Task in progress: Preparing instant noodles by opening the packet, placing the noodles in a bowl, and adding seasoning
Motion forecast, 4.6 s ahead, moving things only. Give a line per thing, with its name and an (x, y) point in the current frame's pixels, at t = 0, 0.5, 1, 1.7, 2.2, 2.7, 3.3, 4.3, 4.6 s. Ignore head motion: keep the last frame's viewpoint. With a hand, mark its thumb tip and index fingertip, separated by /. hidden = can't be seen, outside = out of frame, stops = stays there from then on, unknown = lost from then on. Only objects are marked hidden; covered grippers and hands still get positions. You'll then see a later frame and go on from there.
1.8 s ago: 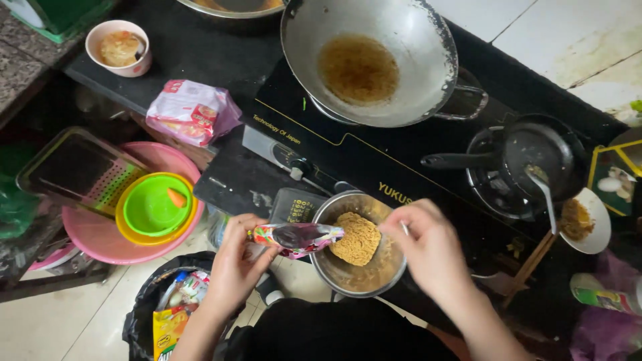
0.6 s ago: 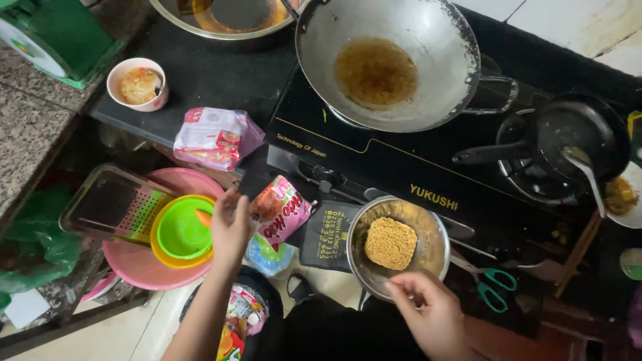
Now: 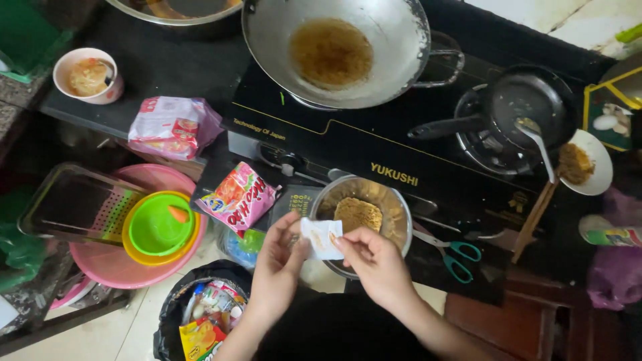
white and orange seasoning sachet: (322, 239) (362, 262) (348, 258) (331, 246) (337, 224) (302, 221) (235, 271) outside outside
teal-handled scissors: (445, 249) (445, 249) (445, 249) (436, 244) (442, 266) (425, 286) (273, 291) outside outside
left hand: (305, 242)/(298, 214) (306, 252)/(308, 235) (351, 265)/(354, 257) (330, 238)/(336, 233) (343, 226)/(343, 214) (305, 222)/(304, 210) (238, 273)/(237, 263) outside outside
right hand: (338, 244)/(338, 248) (373, 258)/(378, 265) (400, 266)/(394, 256) (450, 264)/(451, 261) (459, 292)/(455, 282) (420, 315)/(426, 268) (286, 319)/(279, 281) outside outside

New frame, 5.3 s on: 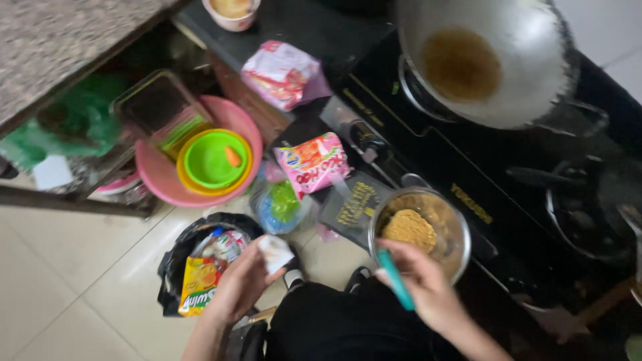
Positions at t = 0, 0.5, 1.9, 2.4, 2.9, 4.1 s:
pink Hao Hao noodle packet: (313, 163) (313, 163) (313, 163) (331, 163) (333, 179) (275, 98)
white and orange seasoning sachet: (274, 253) (397, 229) (396, 222) (392, 218) (348, 182) hidden
teal-handled scissors: (389, 269) (477, 283) (476, 297) stops
left hand: (260, 248)/(276, 240) (391, 241)/(405, 225) (377, 217)/(375, 215) (325, 205)/(321, 135) (338, 210)/(313, 156) (291, 131)/(275, 117)
right hand: (378, 278)/(376, 244) (470, 300)/(484, 274) (418, 247)/(422, 238) (400, 226)/(399, 236) (364, 183)/(365, 187) (414, 277)/(414, 271)

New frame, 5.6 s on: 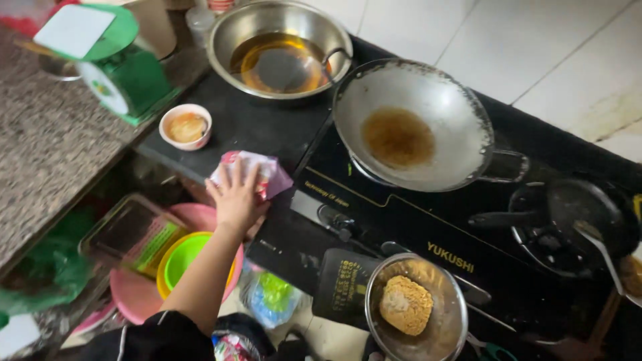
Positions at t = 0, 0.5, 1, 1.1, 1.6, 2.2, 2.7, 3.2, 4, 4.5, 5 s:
pink plastic bag of noodle packets: (251, 174) (234, 169) (198, 258) (199, 278) (240, 335) outside outside (316, 278) (280, 312) (208, 316) (238, 219)
red Lau Thai noodle packet: hidden hidden hidden hidden hidden hidden hidden hidden (281, 301) (243, 309) (426, 319)
left hand: (268, 208)/(259, 168) (238, 180)/(214, 165) (176, 281)/(191, 258) (180, 302)/(194, 278) (226, 352)/(248, 322) outside (244, 356)/(245, 360) (265, 304)/(276, 296) (228, 324)/(222, 325) (146, 258)/(140, 263) (200, 132)/(195, 123)

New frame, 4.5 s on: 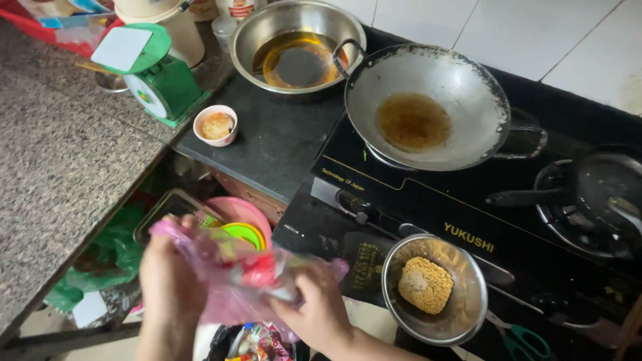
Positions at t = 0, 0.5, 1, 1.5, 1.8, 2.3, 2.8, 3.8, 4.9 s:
pink plastic bag of noodle packets: (236, 276) (260, 196) (289, 173) (292, 155) (294, 163) stops
red Lau Thai noodle packet: (266, 273) (437, 289) (458, 323) (429, 289) (396, 296) (380, 320) (371, 321) (373, 287) (381, 357)
left hand: (185, 227)/(180, 230) (225, 122)/(220, 113) (314, 81)/(318, 90) (281, 185)/(297, 168) (342, 239)/(348, 221) (361, 299)/(359, 297) (335, 285)/(335, 291) (298, 302)/(370, 310) (349, 333)/(361, 334)
right hand: (266, 299)/(281, 279) (439, 308)/(452, 292) (472, 349)/(485, 335) (442, 324)/(446, 299) (421, 324)/(418, 296) (405, 342)/(399, 311) (393, 348)/(385, 317) (394, 328)/(390, 328) (449, 352)/(443, 333)

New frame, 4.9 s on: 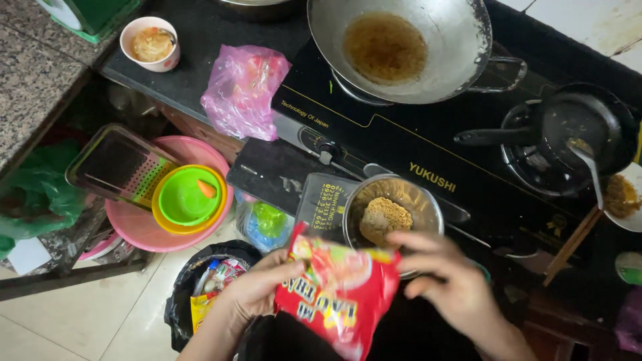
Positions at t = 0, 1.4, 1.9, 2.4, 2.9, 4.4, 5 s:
teal-handled scissors: hidden (463, 292) (332, 253) (321, 248) (309, 235) (287, 165) (292, 160)
red Lau Thai noodle packet: (336, 291) (271, 207) (259, 215) (262, 223) (263, 222) (224, 226) (258, 232)
left hand: (304, 271)/(317, 271) (253, 217)/(264, 210) (239, 225)/(251, 216) (245, 230)/(256, 227) (248, 223)/(260, 218) (212, 220)/(233, 217) (237, 224)/(254, 216)
right hand: (402, 284)/(397, 267) (441, 316)/(464, 288) (328, 273)/(327, 243) (314, 270)/(315, 247) (298, 250)/(302, 235) (304, 176)/(295, 160) (287, 230)/(284, 210)

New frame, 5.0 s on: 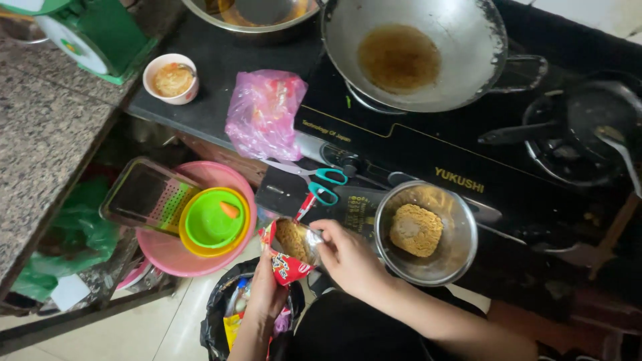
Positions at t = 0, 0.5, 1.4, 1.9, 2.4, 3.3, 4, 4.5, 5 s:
red Lau Thai noodle packet: (289, 251) (328, 247) (367, 229) (360, 233) (344, 239) (338, 261) (388, 263) (439, 241) (452, 210)
yellow dry noodle block: (292, 239) (366, 232) (540, 217) (525, 215) stops
clear colorful seasoning sachet: hidden hidden (425, 237) (425, 237) (424, 233) (465, 286) (469, 289) (471, 292) (493, 281)
left hand: (267, 244)/(282, 234) (306, 242)/(321, 233) (346, 210)/(347, 213) (342, 217)/(342, 227) (327, 224)/(334, 230) (307, 235)/(347, 237) (354, 244)/(363, 243) (413, 217)/(404, 211) (443, 224)/(436, 203)
right hand: (319, 246)/(314, 227) (345, 250)/(353, 253) (459, 241)/(445, 238) (452, 231)/(456, 219) (423, 243)/(431, 231) (452, 258)/(441, 259) (394, 257)/(394, 243) (436, 254)/(436, 251) (479, 239)/(478, 243)

